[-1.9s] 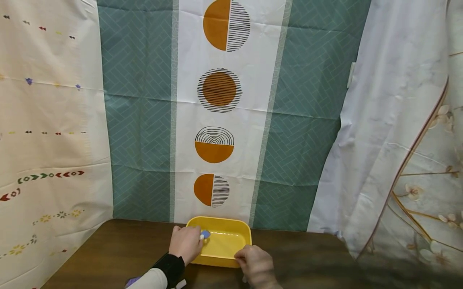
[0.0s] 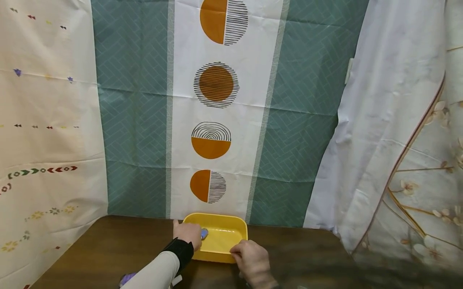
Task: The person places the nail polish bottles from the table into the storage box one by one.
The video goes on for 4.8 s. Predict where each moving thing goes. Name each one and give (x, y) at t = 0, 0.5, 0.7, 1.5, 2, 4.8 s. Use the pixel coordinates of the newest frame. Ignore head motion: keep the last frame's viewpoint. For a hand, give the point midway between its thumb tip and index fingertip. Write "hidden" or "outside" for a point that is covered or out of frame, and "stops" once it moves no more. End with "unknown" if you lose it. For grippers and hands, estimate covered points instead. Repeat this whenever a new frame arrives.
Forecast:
left hand: (194, 243) (194, 244) (194, 244) (200, 229) (192, 233) unknown

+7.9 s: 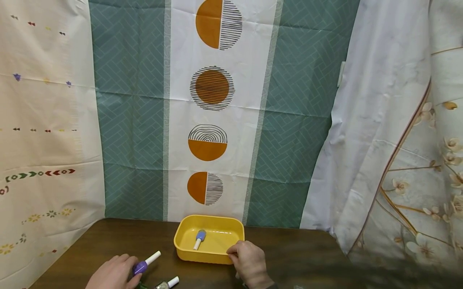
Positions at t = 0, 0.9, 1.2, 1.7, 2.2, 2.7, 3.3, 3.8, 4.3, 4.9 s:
purple nail polish bottle: (145, 264) (157, 255) (162, 252) (172, 246) (180, 241) (184, 237) (188, 234) (191, 233) (194, 234) (197, 235)
left hand: (137, 273) (150, 264) (155, 262) (164, 255) (171, 250) (176, 246) (180, 242) (183, 240) (185, 241) (190, 242)

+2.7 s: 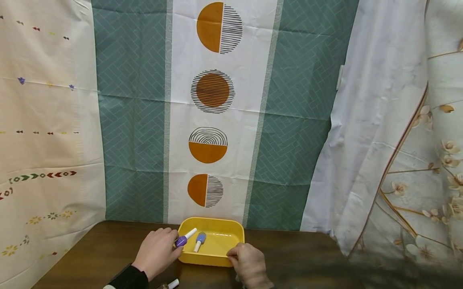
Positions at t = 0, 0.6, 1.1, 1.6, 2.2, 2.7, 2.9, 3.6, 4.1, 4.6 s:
purple nail polish bottle: (184, 238) (188, 236) (191, 235) (194, 236) (197, 237) stops
left hand: (176, 248) (181, 244) (184, 242) (185, 243) (190, 245) (191, 245) (191, 245) stops

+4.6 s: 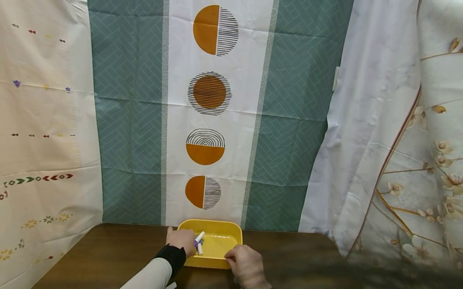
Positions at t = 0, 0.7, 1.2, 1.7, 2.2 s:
purple nail polish bottle: (197, 242) (199, 251) stops
left hand: (189, 251) (191, 249) (192, 237) (191, 236) (186, 239)

